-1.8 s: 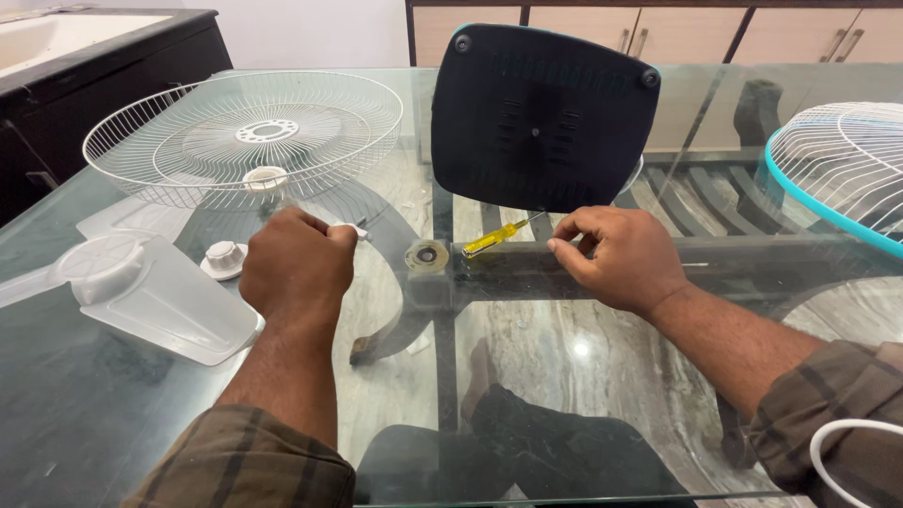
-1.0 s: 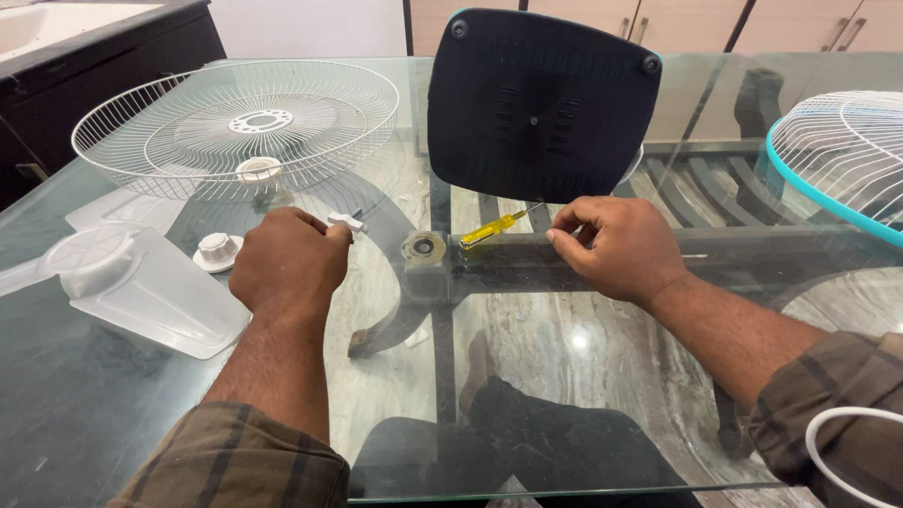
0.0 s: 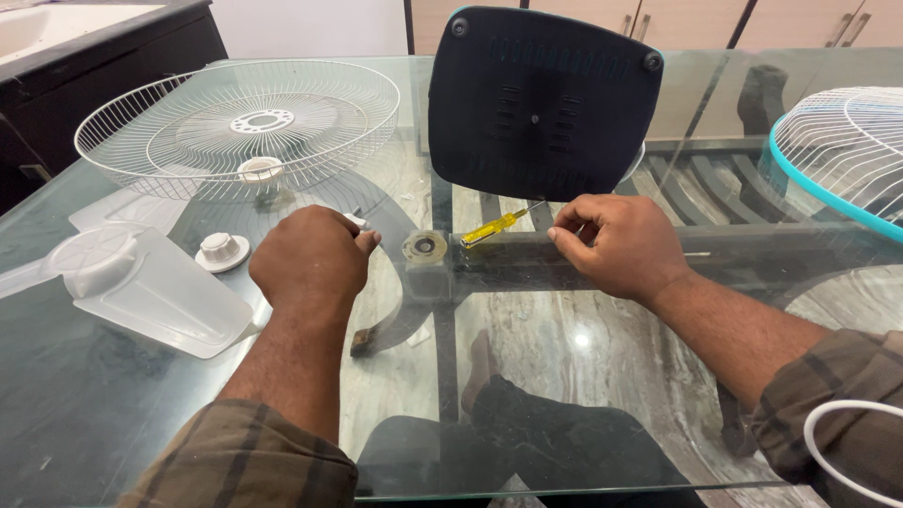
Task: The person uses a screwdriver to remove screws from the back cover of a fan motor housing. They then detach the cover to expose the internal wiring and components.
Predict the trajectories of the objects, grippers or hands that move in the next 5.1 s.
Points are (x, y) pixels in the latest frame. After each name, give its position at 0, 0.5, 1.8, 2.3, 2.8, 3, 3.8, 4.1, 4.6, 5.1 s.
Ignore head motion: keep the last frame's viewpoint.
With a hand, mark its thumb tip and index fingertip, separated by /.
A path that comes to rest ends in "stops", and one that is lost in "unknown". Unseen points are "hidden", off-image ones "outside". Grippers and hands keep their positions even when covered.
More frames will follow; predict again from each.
black rubber foot: hidden hidden (376, 228) (514, 224) (511, 216) (508, 215) (522, 216) (526, 216) (535, 223) (540, 234)
left hand: (375, 239)/(355, 241) (349, 218)/(335, 225) (380, 240)/(379, 223) (526, 235)/(520, 215) (520, 216)/(516, 208) (523, 220)/(514, 209) (511, 209)/(521, 203) (521, 214)/(532, 212) (528, 219)/(534, 225) (534, 222)/(537, 234)
right hand: (557, 234)/(563, 233) (558, 235)/(564, 234) (558, 235)/(566, 234) (559, 235)/(566, 231) (528, 244)/(520, 224) (529, 234)/(522, 230) (549, 223)/(546, 218) (546, 231)/(543, 225) (544, 236)/(543, 230) (545, 243)/(540, 231)

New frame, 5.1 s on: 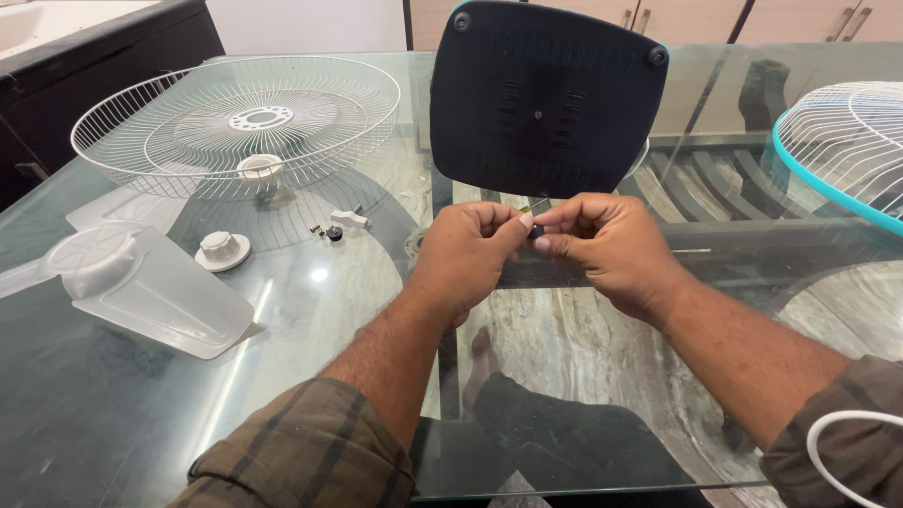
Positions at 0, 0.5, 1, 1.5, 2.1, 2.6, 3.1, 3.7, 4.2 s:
yellow screwdriver: (525, 209) (525, 209) (525, 209) (525, 209) (525, 209) (525, 209) (525, 209) (506, 222) (552, 214)
black rubber foot: (536, 231) (532, 238) hidden hidden (323, 232) hidden hidden (316, 239) (316, 239)
left hand: (530, 220)/(533, 231) (524, 228)/(526, 234) (522, 225)/(518, 234) (408, 193)/(398, 200) (306, 218)/(291, 226) (326, 234)/(303, 243) (319, 227)/(299, 227) (498, 244)/(480, 226) (544, 234)/(533, 222)
right hand: (541, 240)/(536, 228) (535, 247)/(531, 239) (527, 237)/(524, 231) (523, 235)/(524, 234) (519, 235)/(519, 237) (517, 236)/(519, 239) (517, 237)/(519, 240) (536, 225)/(536, 225) (570, 190)/(578, 181)

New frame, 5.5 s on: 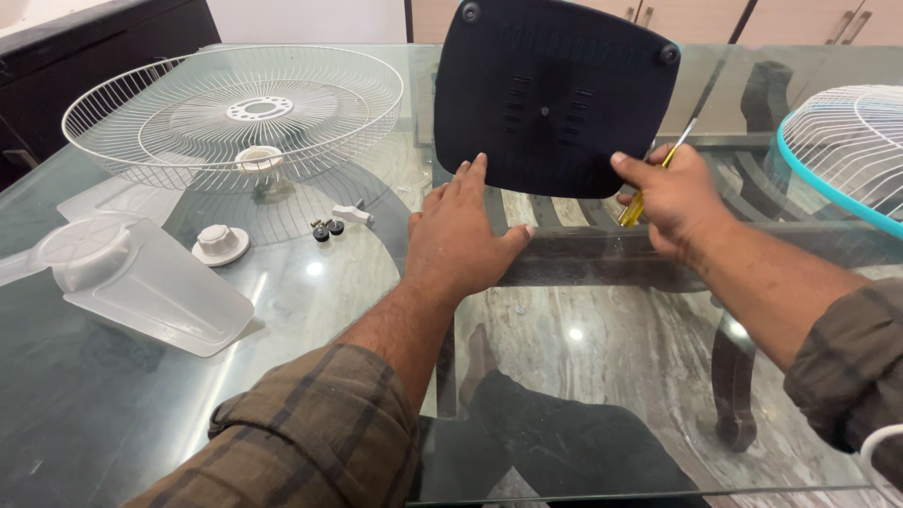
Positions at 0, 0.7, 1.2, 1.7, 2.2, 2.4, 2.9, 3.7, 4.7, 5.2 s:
yellow screwdriver: (649, 186) (634, 217) (594, 158) (609, 133) (618, 123) (620, 118) (626, 117) (616, 94) (619, 102) (620, 103)
fan body with black base cover: (550, 99) (514, 103) (514, 103) (514, 103) (514, 103) (514, 103) (514, 103) (521, 101) (514, 104) (522, 105)
left hand: (524, 233)/(474, 156) (526, 231)/(505, 206) (593, 208)/(579, 180) (613, 172)/(599, 152) (628, 155)/(608, 142) (640, 143)/(614, 131) (610, 115)/(651, 141) (607, 104)/(627, 129) (618, 122)/(629, 153) (617, 110)/(622, 120)
right hand: (618, 158)/(647, 156) (633, 186)/(631, 186) (593, 144)/(582, 140) (618, 103)/(600, 120) (632, 94)/(605, 107) (637, 90)/(613, 103) (636, 81)/(609, 104) (642, 134)/(639, 50) (627, 147)/(633, 52) (639, 75)/(631, 114)

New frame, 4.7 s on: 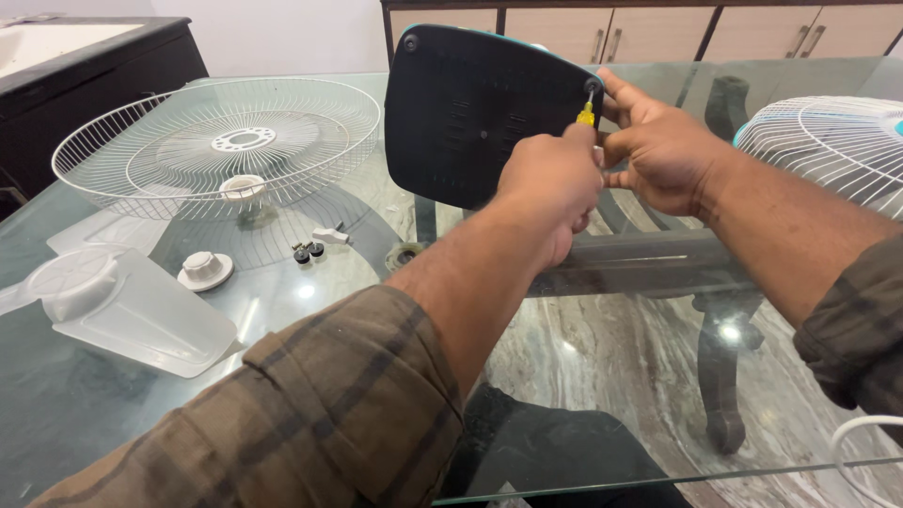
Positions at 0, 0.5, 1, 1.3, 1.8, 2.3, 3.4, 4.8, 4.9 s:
yellow screwdriver: (586, 117) (586, 118) (588, 122) (588, 116) (591, 117) (596, 106) (596, 134) (590, 123) (589, 112)
left hand: (587, 135)/(599, 164) (586, 125)/(590, 133) (603, 129)/(574, 162) (590, 133)/(574, 170) (590, 127)/(588, 141) (594, 118)/(584, 167) (620, 140)/(609, 180) (599, 135)/(612, 170) (589, 130)/(604, 160)
right hand: (599, 158)/(600, 70) (607, 92)/(601, 127) (605, 102)/(582, 125) (574, 148)/(594, 103) (610, 106)/(601, 134) (593, 104)/(573, 129) (599, 97)/(578, 127) (595, 94)/(573, 130) (601, 94)/(567, 127)

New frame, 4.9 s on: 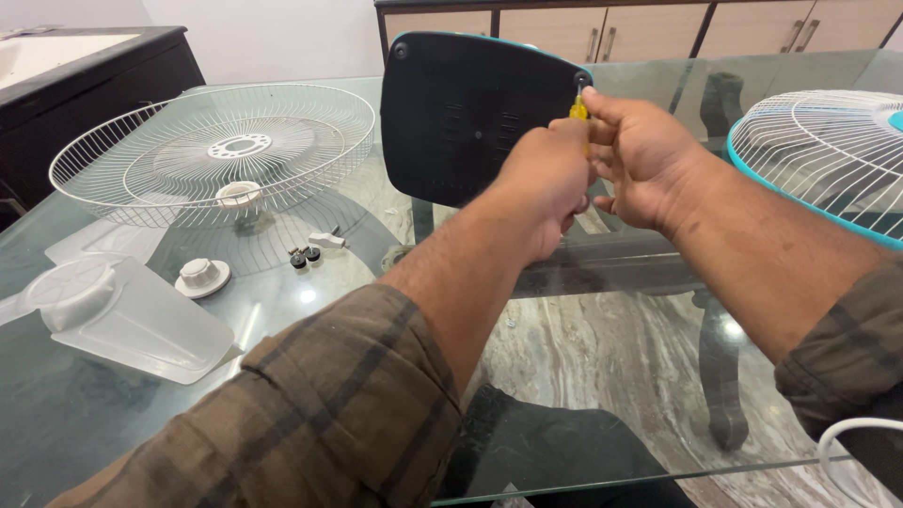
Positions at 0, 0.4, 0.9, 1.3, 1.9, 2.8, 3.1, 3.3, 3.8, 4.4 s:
yellow screwdriver: (578, 111) (572, 127) (582, 113) (584, 130) (588, 140) (580, 138) (578, 143) (583, 136) (564, 133) (570, 132)
left hand: (579, 129)/(595, 158) (565, 120)/(585, 149) (577, 122)/(596, 152) (595, 131)/(591, 178) (588, 133)/(600, 166) (585, 149)/(589, 168) (576, 137)/(588, 157) (596, 140)/(591, 172) (547, 129)/(573, 145) (556, 123)/(580, 145)
right hand: (589, 93)/(558, 127) (578, 103)/(555, 125) (587, 97)/(557, 125) (581, 105)/(574, 134) (585, 107)/(581, 136) (583, 106)/(568, 134) (582, 107)/(566, 131) (579, 103)/(570, 129) (582, 109)/(564, 128) (578, 106)/(562, 128)

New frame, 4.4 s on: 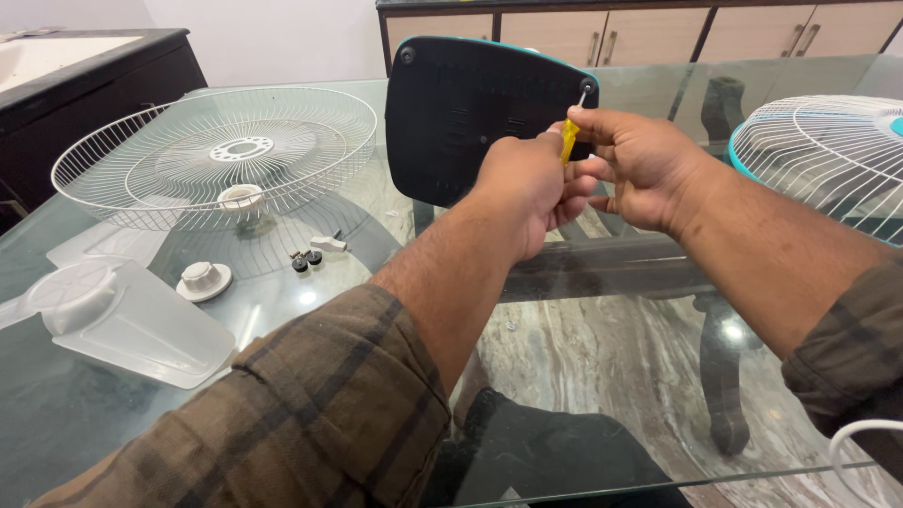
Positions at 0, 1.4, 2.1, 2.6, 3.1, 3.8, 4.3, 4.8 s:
yellow screwdriver: (569, 135) (442, 231) (439, 229) (457, 229) stops
black rubber foot: (588, 86) (588, 86) (588, 86) (591, 92) (605, 101) hidden hidden (476, 230)
left hand: (555, 126)/(578, 149) (433, 246)/(423, 235) (443, 245)/(420, 225) (462, 205)/(432, 129) (467, 220)/(439, 149) (470, 232)/(443, 166) (483, 247)/(469, 200) (474, 224)/(483, 222)
right hand: (577, 110)/(561, 131) (583, 105)/(608, 87) (579, 97)/(601, 73) (582, 99)/(599, 83) (599, 102)/(591, 104) (586, 123)/(595, 129) (554, 183)/(565, 189) (487, 211)/(482, 224)

